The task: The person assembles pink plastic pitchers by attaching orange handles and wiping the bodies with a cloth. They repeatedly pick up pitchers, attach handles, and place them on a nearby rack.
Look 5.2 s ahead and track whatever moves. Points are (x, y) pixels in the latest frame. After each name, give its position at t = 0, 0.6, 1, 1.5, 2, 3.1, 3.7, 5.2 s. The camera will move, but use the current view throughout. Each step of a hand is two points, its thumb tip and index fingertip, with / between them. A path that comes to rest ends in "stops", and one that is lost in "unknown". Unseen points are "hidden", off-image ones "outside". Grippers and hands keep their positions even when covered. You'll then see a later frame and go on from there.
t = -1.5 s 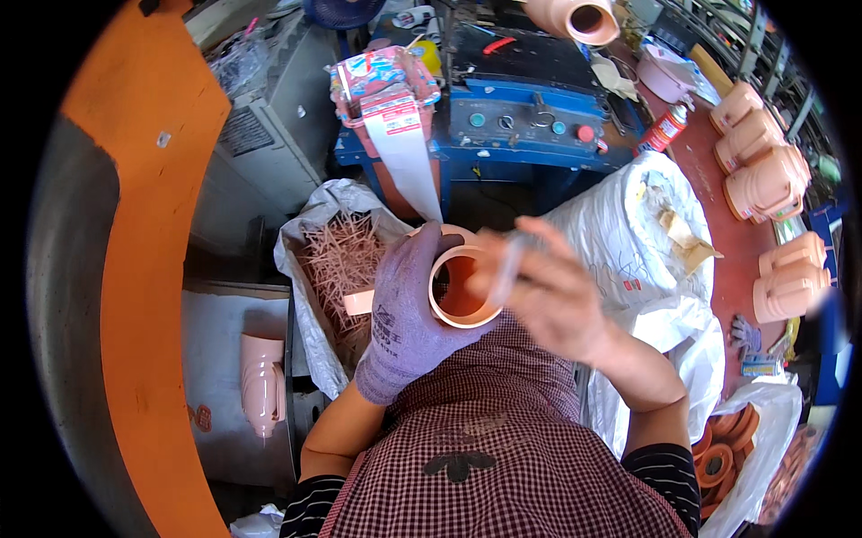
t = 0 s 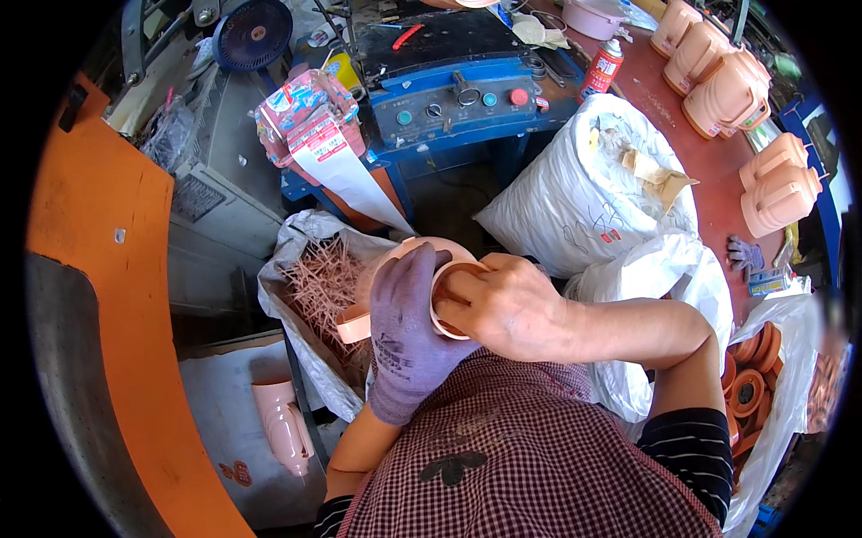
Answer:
pink plastic pitcher: (411, 285) (426, 268) (372, 275) (259, 164) outside outside outside outside
pink plastic pitcher: (465, 4) (465, 4) (465, 4) (530, 13) (612, 303) (581, 283) (645, 341) (504, 269)
left hand: (484, 316)/(444, 254) (474, 304)/(435, 244) (398, 293)/(332, 237) (260, 235)/(77, 241) (490, 18)/outside (455, 10)/outside (549, 87)/(549, 19) (394, 313)/(397, 289)
right hand: (465, 321)/(452, 304) (464, 305)/(461, 304) (448, 50)/(440, 6) (591, 159)/(578, 127) (625, 271)/(639, 234) (611, 254)/(628, 219) (632, 280)/(657, 238) (604, 265)/(612, 212)

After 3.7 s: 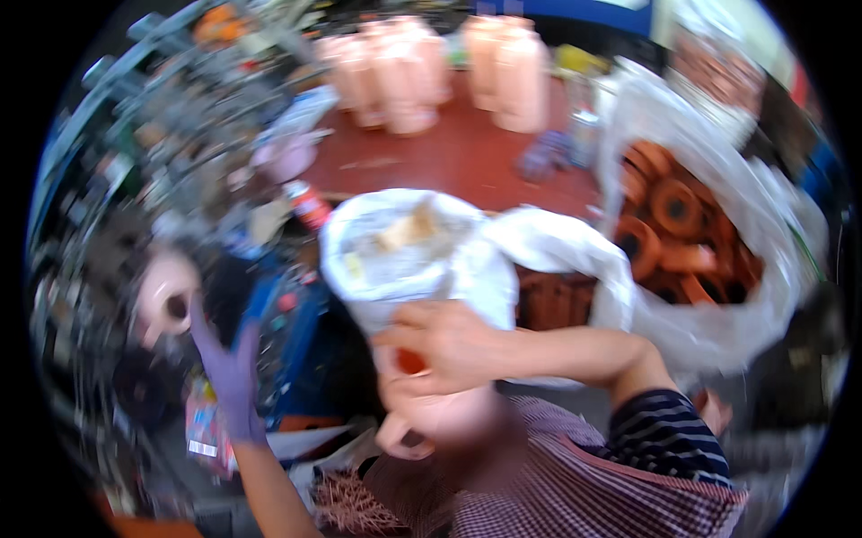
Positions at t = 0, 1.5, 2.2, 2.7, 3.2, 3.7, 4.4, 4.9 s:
pink plastic pitcher: (444, 410) (345, 448) (363, 459) (385, 443) (387, 423) (382, 427) (382, 419) (360, 455)
orange U-shaped handle: hidden hidden hidden hidden hidden (524, 291) (474, 198) (298, 400)
round orange pitcher base: hidden (349, 367) (462, 389) (466, 402) (467, 401) hidden hidden hidden
left hand: (251, 336)/(210, 296) (360, 504)/(349, 489) outside/(245, 513) (319, 483)/(270, 452) (334, 450)/(275, 409) (351, 446)/(280, 410) (394, 436)/(314, 396) (352, 474)/(289, 457)
right hand: (399, 383)/(382, 339) (377, 394)/(356, 350) (424, 343)/(414, 370) (541, 277)/(544, 270) (551, 302)/(546, 290) (538, 294)/(537, 282) (496, 225)/(486, 204) (351, 390)/(361, 398)

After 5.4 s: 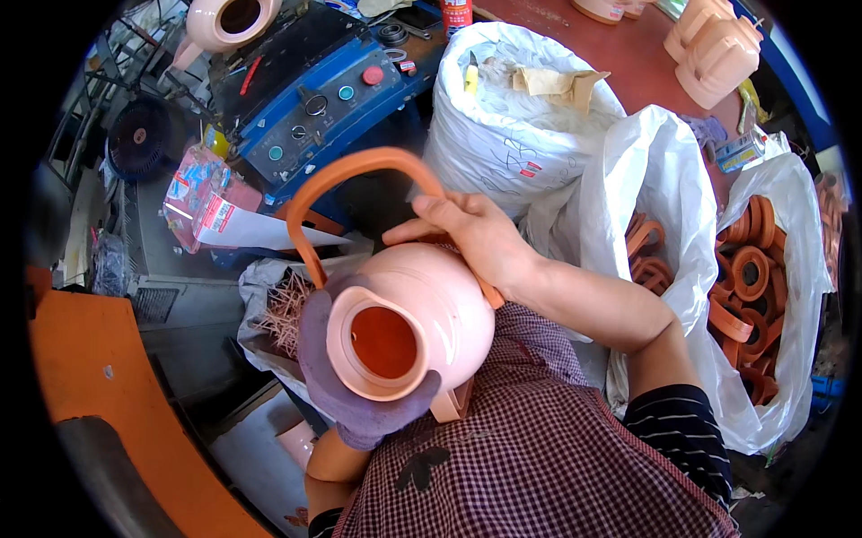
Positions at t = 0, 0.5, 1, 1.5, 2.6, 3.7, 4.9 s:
pink plastic pitcher: (415, 319) (499, 308) (430, 229) (494, 94) outside outside outside
pink plastic pitcher: (298, 444) (298, 444) (298, 444) (298, 444) (298, 444) (318, 464) (243, 408)
orange U-shaped handle: (370, 159) (445, 115) (295, 104) (451, 172) hidden hidden hidden
round orange pitcher base: hidden hidden hidden (476, 263) (612, 43) hidden hidden
left hand: (432, 373)/(332, 280) (432, 242)/(446, 220) (363, 224)/(348, 196) (294, 251)/(305, 229) (342, 329)/(352, 316) (325, 479)/(323, 483) (286, 403)/(288, 385)
right hand: (429, 180)/(410, 212) (567, 165)/(570, 201) (566, 165)/(524, 171) (584, 71)/(562, 74) (630, 10)/(634, 10) (545, 33)/(537, 26) (224, 193)/(225, 188)

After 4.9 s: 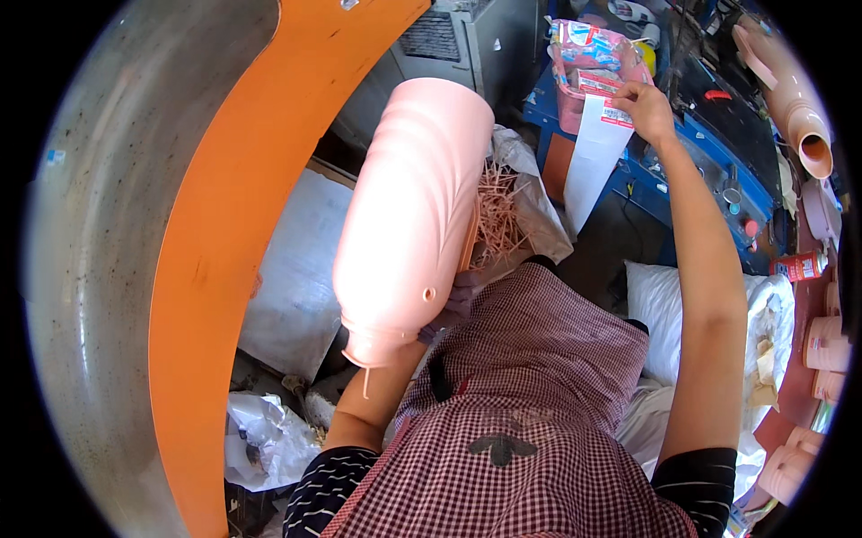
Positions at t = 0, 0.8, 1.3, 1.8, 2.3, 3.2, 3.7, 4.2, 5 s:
pink plastic pitcher: (411, 215) (499, 243) (563, 317) (541, 312) (558, 307) (647, 323) (613, 385) (600, 397) (518, 214)
small red and white sticker: (618, 114) (636, 233) (595, 286) (589, 283) (591, 287) hidden hidden hidden hidden
thin pink plastic sprue: (366, 382) (387, 360) (403, 342) (394, 339) (405, 339) (506, 363) (597, 379) (564, 360) hidden
left hand: (427, 254)/(442, 243) (415, 244)/(403, 216) (505, 332)/(508, 302) (509, 336)/(512, 308) (497, 335)/(502, 306) (509, 202)/(507, 162) (536, 421)/(632, 343) (528, 422)/(620, 299) (539, 255)/(453, 72)
right hand: (615, 100)/(618, 98) (647, 236)/(654, 238) (608, 285)/(609, 286) (600, 284)/(600, 281) (608, 285)/(601, 276) (575, 406)/(597, 370) (560, 457)/(560, 445) (533, 444)/(553, 418) (766, 368)/(767, 363)

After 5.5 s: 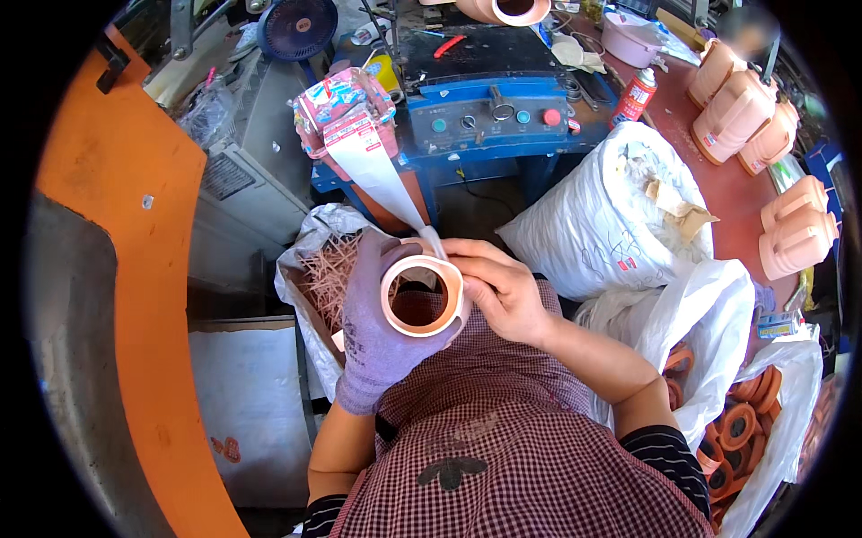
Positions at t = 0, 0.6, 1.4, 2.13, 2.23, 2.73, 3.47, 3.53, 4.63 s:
pink plastic pitcher: (501, 9) (501, 9) (501, 9) (647, 227) (636, 313) (623, 329) (601, 301) (601, 306) (560, 319)
pink plastic pitcher: (415, 286) (430, 288) (387, 286) (351, 21) outside outside outside outside outside
translucent sealing ring: (434, 243) (464, 305) hidden hidden hidden hidden hidden hidden hidden
left hand: (471, 307)/(415, 251) (498, 316)/(469, 249) (412, 305)/(358, 239) (379, 99)/(171, 54) (491, 63)/outside (490, 26)/outside (474, 22)/outside (477, 22)/outside (527, 270)/(532, 192)
right hand: (459, 279)/(446, 264) (482, 321)/(475, 312) (500, 80)/(505, 30) (678, 287)/(711, 220) (640, 304)/(662, 249) (632, 293)/(655, 257) (611, 275)/(633, 237) (609, 274)/(633, 238) (706, 451)/(705, 455)

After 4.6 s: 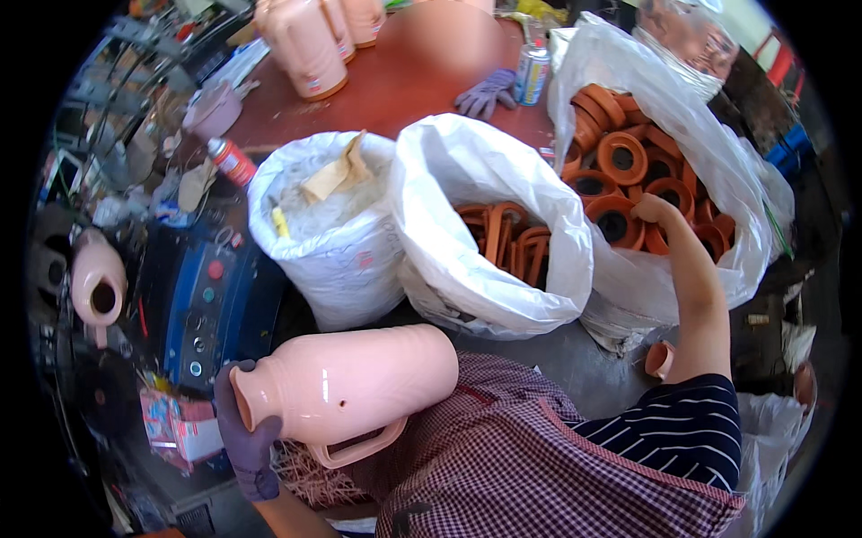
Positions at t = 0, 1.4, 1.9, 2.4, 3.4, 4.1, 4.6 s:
pink plastic pitcher: (350, 386) (278, 459) (323, 421) (317, 411) (308, 450) (332, 427) (333, 407)
orange U-shaped handle: hidden hidden (492, 232) (374, 153) (223, 310) (247, 297) (234, 295)
round orange pitcher base: (649, 222) (345, 304) (405, 372) (385, 371) hidden hidden hidden
left hand: (275, 421)/(234, 366) outside/(249, 530) (277, 466)/(218, 438) (329, 451)/(245, 391) (362, 479)/(265, 436) (282, 393)/(293, 381) (266, 398)/(287, 376)
right hand: (630, 207)/(635, 207) (319, 300)/(322, 315) (487, 221)/(498, 227) (386, 256)/(382, 246) (287, 340)/(292, 358) (353, 296)/(374, 304) (336, 269)/(339, 294)

